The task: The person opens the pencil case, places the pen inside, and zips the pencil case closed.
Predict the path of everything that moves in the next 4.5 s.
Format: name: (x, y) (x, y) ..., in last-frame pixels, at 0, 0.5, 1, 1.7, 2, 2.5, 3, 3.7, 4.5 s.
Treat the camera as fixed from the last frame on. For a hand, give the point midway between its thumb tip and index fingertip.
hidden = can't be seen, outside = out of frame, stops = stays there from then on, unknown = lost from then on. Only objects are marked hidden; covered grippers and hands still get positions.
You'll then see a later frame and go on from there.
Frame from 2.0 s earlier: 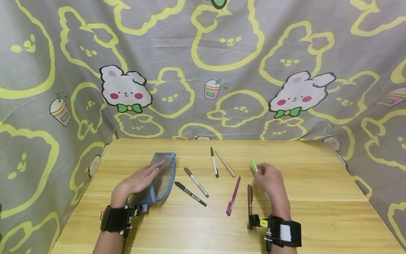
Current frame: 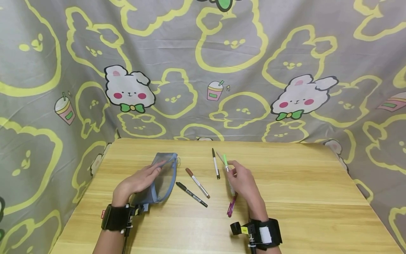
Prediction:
white pen with bright green cap: (229, 175) (223, 176) (214, 176) (194, 180) (188, 183) (177, 181) (162, 177) (159, 175) (159, 175)
right hand: (231, 168) (226, 171) (218, 175) (197, 178) (191, 180) (179, 177) (171, 172) (190, 168) (225, 160)

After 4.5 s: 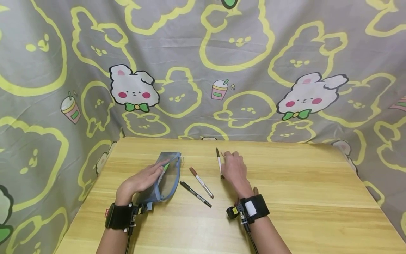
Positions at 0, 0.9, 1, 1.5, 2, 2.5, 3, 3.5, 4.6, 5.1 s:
beige pen: (225, 158) (228, 162) (228, 162) (228, 161) (228, 163) (222, 165) (213, 167) (205, 170) (190, 177) (181, 180)
right hand: (229, 160) (233, 162) (233, 162) (234, 159) (233, 162) (228, 166) (220, 168) (214, 170) (199, 176) (192, 180)

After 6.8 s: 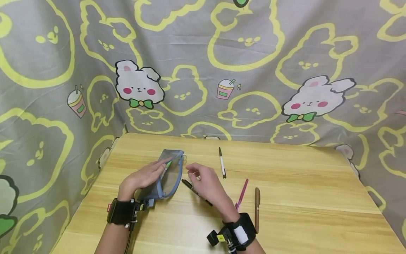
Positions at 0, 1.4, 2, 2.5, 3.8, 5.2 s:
brown pen: (258, 210) (258, 210) (258, 210) (255, 211) (258, 204) (248, 188)
right hand: (191, 171) (250, 177) (261, 189) (261, 196) (262, 188) (251, 177)

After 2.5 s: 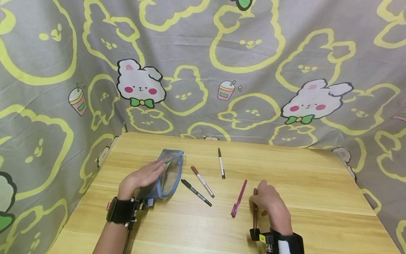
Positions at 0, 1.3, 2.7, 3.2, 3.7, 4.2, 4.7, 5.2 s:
brown pen: (255, 210) (258, 203) (248, 187) (241, 188) (232, 188) (224, 188) (213, 185) (203, 181)
right hand: (260, 196) (261, 188) (250, 178) (243, 179) (234, 179) (226, 179) (216, 177) (204, 177)

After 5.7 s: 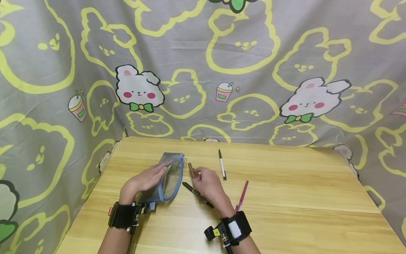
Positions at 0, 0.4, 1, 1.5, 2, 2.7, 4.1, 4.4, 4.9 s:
brown pen: (195, 182) (187, 183) (174, 181) (167, 181) (166, 182) (166, 182) hidden hidden hidden
right hand: (197, 177) (188, 178) (177, 176) (175, 174) (192, 166) (220, 159) (226, 165) (223, 164) (220, 162)

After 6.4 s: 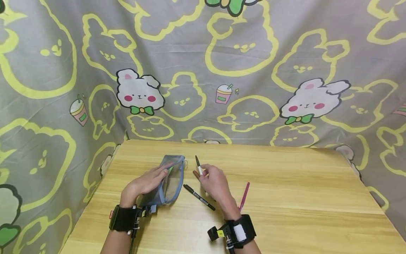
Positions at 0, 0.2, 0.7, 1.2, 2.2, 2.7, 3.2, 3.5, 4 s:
white pen with dark cap: (201, 174) (197, 176) (190, 180) (184, 182) (169, 179) stops
right hand: (205, 172) (201, 175) (194, 179) (188, 179) (178, 177) (192, 175) (215, 177) (227, 178) (236, 195)

